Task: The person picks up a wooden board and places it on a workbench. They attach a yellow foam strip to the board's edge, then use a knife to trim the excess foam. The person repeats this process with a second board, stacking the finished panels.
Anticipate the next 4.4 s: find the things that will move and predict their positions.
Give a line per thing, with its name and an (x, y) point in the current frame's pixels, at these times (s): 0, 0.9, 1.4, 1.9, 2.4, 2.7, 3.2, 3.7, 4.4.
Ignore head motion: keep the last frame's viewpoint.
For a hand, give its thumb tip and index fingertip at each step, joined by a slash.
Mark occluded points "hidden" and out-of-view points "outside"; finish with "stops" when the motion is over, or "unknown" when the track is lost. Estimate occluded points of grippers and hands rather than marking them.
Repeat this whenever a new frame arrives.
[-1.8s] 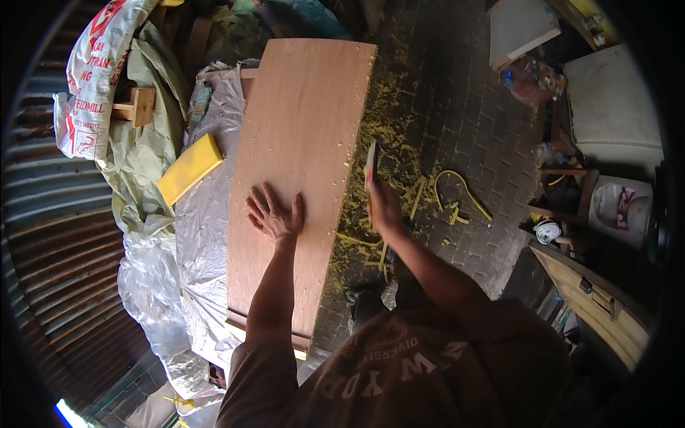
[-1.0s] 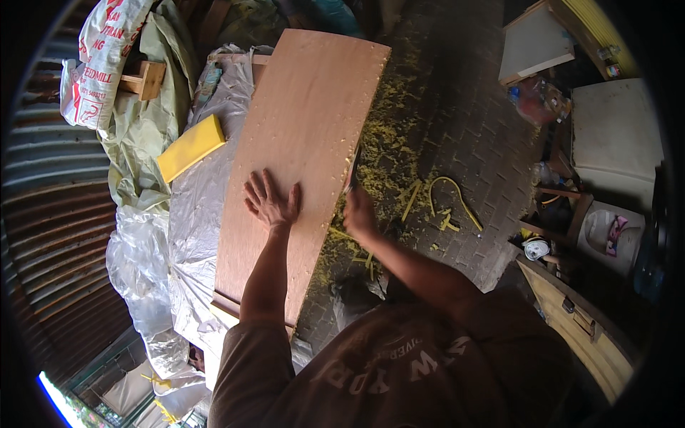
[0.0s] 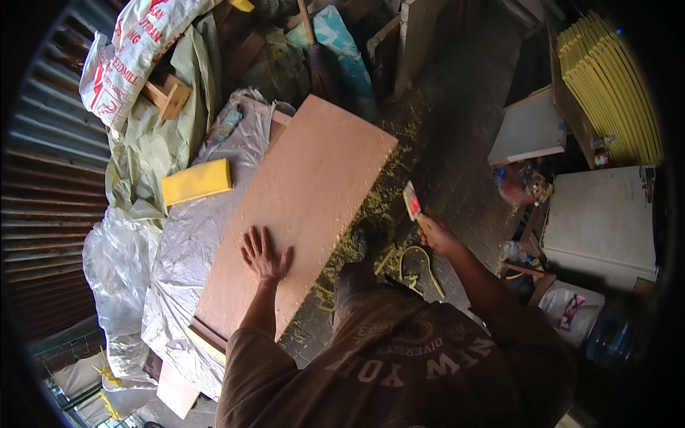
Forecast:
wooden-handled knife: (414, 207) (336, 114) (327, 114) (333, 111) (328, 105) (417, 151) (399, 144) (421, 158) (379, 88)
left hand: (289, 250)/(262, 228) (304, 149)/(274, 140) (302, 153)/(271, 143) (303, 148)/(272, 139) (302, 147)/(271, 137) (303, 153)/(272, 144) unknown
right hand: (420, 215)/(415, 219) (345, 122)/(339, 124) (344, 123)/(338, 127) (353, 122)/(347, 124) (343, 116)/(339, 117) (430, 152)/(423, 156) (405, 147)/(396, 150) (432, 156)/(423, 157) (403, 98)/(397, 95)

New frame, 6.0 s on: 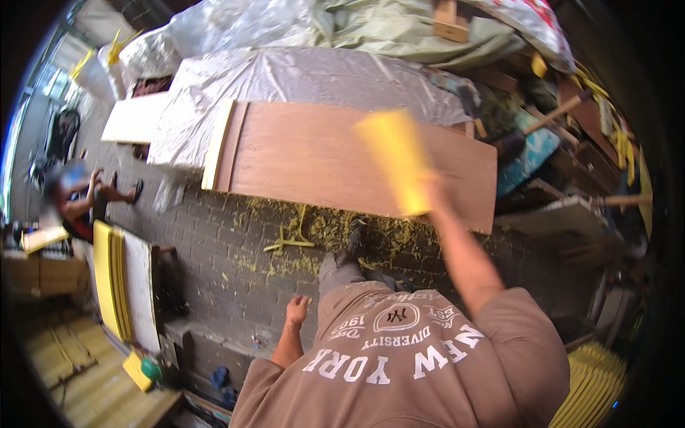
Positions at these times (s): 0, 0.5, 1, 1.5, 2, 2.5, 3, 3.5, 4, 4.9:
foam-backed plywood board: (348, 158) (348, 158) (348, 158) (348, 158) (348, 158) (353, 172) (339, 181) (342, 170) (375, 154) (370, 143)
yellow foam block: (398, 160) (459, 206) (527, 215) (211, 262) (343, 60) (329, 77) (560, 155) (573, 210) (505, 257) (233, 185)
left hand: (305, 298)/(300, 298) (278, 274)/(274, 270) (266, 304)/(264, 303) (183, 235)/(201, 225) (213, 201)/(215, 201) (225, 186)/(221, 182) (214, 221)/(203, 211) (203, 205)/(193, 192) (200, 115)/(198, 126) (205, 123)/(207, 128)
right hand: (419, 184)/(421, 180) (451, 207)/(451, 204) (519, 206)/(528, 204) (219, 256)/(213, 253) (354, 85)/(360, 79) (325, 88)/(335, 79) (529, 98)/(531, 92) (579, 219)/(581, 219) (482, 256)/(490, 259) (254, 214)/(253, 206)

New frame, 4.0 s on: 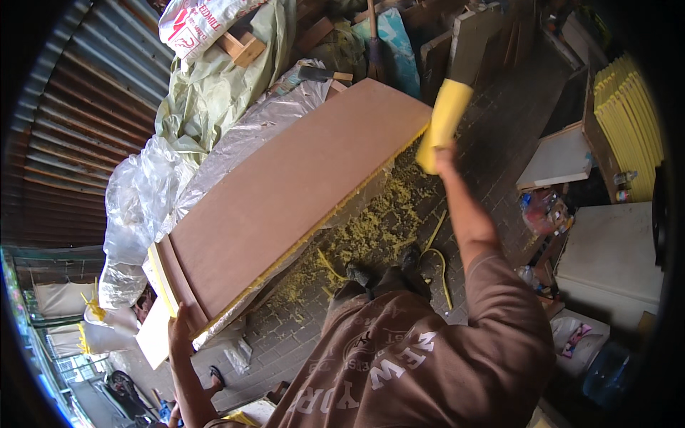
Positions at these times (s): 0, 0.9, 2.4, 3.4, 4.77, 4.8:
foam-backed plywood board: (294, 193) (275, 201) (272, 231) (348, 173) (539, 58) (542, 59)
yellow foam block: (443, 124) (245, 316) (324, 56) (258, 135) hidden hidden
left hand: (182, 305)/(189, 312) (189, 306)/(194, 307) (232, 333)/(212, 324) (256, 325)/(244, 325) (431, 47)/(443, 46) (429, 48)/(443, 47)
right hand: (432, 146)/(439, 139) (271, 317)/(265, 314) (333, 63)/(337, 51) (419, 164)/(402, 172) (579, 63)/(569, 58) (579, 58)/(569, 53)

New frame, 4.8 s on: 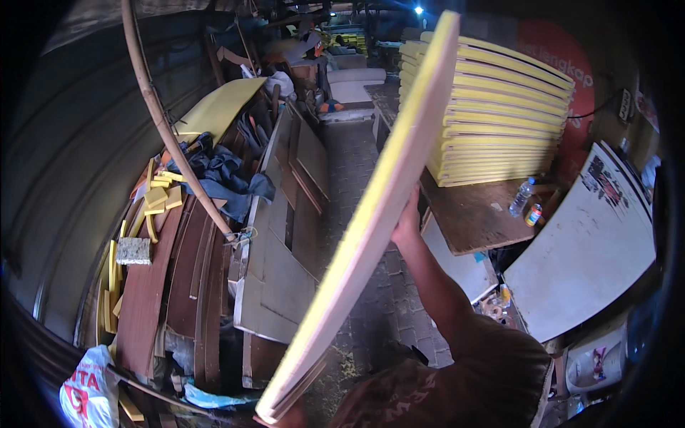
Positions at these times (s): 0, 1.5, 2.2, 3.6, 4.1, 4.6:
foam-backed plywood board: (369, 219) (277, 82) (347, 62) (467, 44) (470, 48) (483, 68)
left hand: (258, 408)/(267, 387) (307, 121)/(313, 123) (334, 75)/(344, 77) (477, 42)/(483, 47) (479, 44)/(489, 53) (487, 57)/(492, 54)
right hand: (417, 186)/(396, 185) (306, 66)/(300, 75) (375, 103)/(384, 101) (441, 35)/(446, 39) (444, 36)/(448, 38) (421, 32)/(428, 30)

